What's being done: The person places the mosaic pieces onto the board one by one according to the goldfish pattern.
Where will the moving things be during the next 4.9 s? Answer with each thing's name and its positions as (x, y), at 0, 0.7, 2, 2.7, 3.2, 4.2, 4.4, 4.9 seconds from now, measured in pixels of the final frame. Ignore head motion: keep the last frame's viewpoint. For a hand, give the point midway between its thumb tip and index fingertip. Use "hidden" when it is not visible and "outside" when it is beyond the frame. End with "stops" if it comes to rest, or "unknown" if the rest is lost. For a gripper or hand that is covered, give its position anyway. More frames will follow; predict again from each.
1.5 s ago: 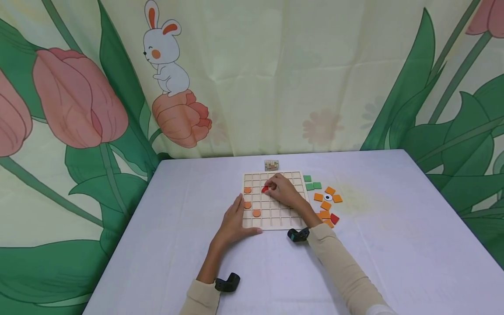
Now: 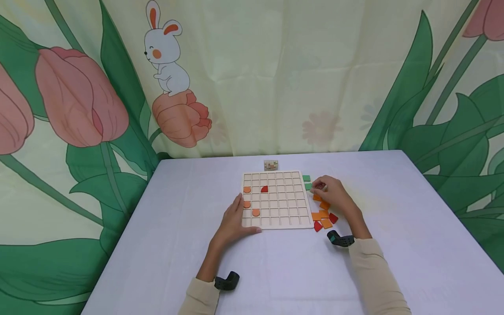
orange square tile: (317, 198) (317, 196) (290, 196) (267, 196) stops
right hand: (315, 189) (319, 198) (291, 197) (269, 196) stops

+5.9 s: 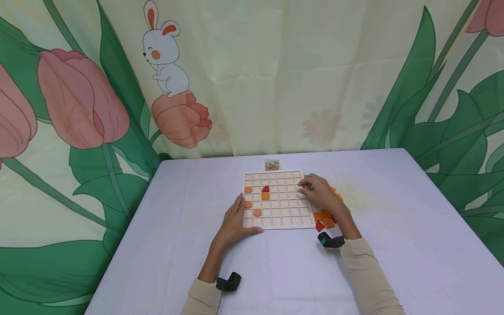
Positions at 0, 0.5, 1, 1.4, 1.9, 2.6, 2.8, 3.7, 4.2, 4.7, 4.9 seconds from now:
round white eye tile: (328, 197) (328, 197) (329, 198) (328, 197) (324, 193) (301, 198) (293, 199) (266, 203) stops
right hand: (302, 189) (327, 193) (332, 197) (331, 198) (327, 195) (302, 199) (295, 201) (267, 205) stops

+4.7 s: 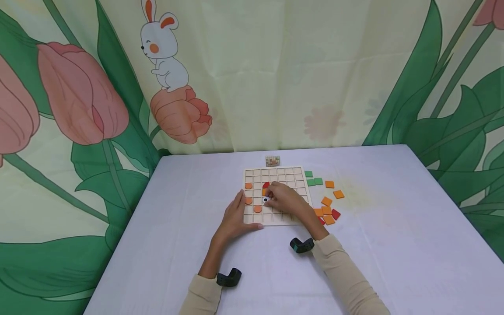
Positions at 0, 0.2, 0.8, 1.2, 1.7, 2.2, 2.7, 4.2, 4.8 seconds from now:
right hand: (268, 202) (268, 202) (268, 202) (268, 202) (273, 199) (295, 197) (320, 203) (339, 210) (340, 210)

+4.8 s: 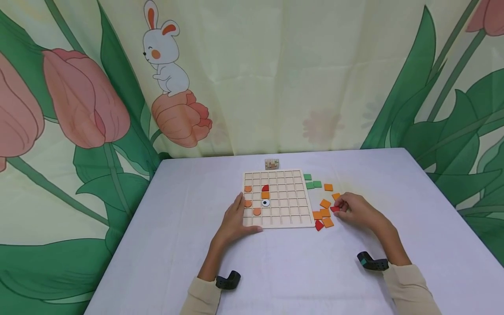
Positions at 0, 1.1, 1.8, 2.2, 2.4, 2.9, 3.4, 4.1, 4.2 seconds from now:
red quarter-circle tile: (335, 209) (320, 204) (292, 207) (280, 210) (274, 211) (267, 210) stops
right hand: (339, 212) (323, 207) (294, 210) (281, 214) (276, 214) (269, 212) stops

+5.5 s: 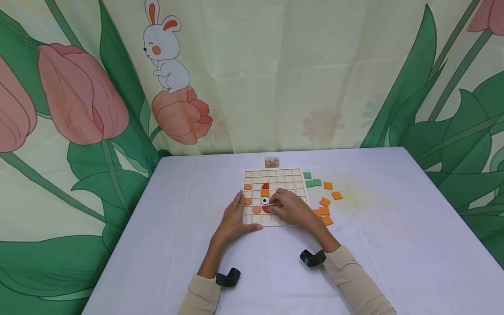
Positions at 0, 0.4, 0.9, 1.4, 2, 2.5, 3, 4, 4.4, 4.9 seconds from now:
orange square tile: (324, 201) (324, 201) hidden hidden (325, 201) (325, 199) (324, 199) (292, 196) (280, 194) (275, 191)
right hand: (272, 208) (283, 201) (302, 195) (319, 196) (327, 202) (326, 201) (326, 201) (293, 197) (282, 196) (276, 193)

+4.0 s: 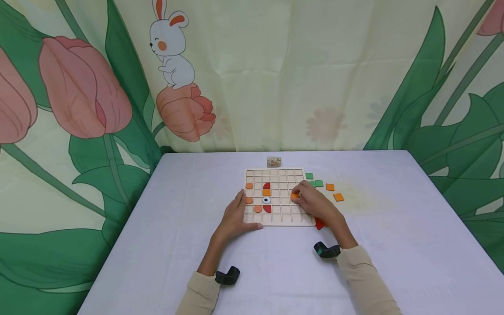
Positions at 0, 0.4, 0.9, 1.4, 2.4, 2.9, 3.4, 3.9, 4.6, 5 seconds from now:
orange square tile: (295, 196) (282, 194) (277, 191) stops
right hand: (295, 198) (283, 196) (278, 193) (277, 193) (277, 193) (277, 193) (282, 191) (303, 187) (333, 189) (333, 190)

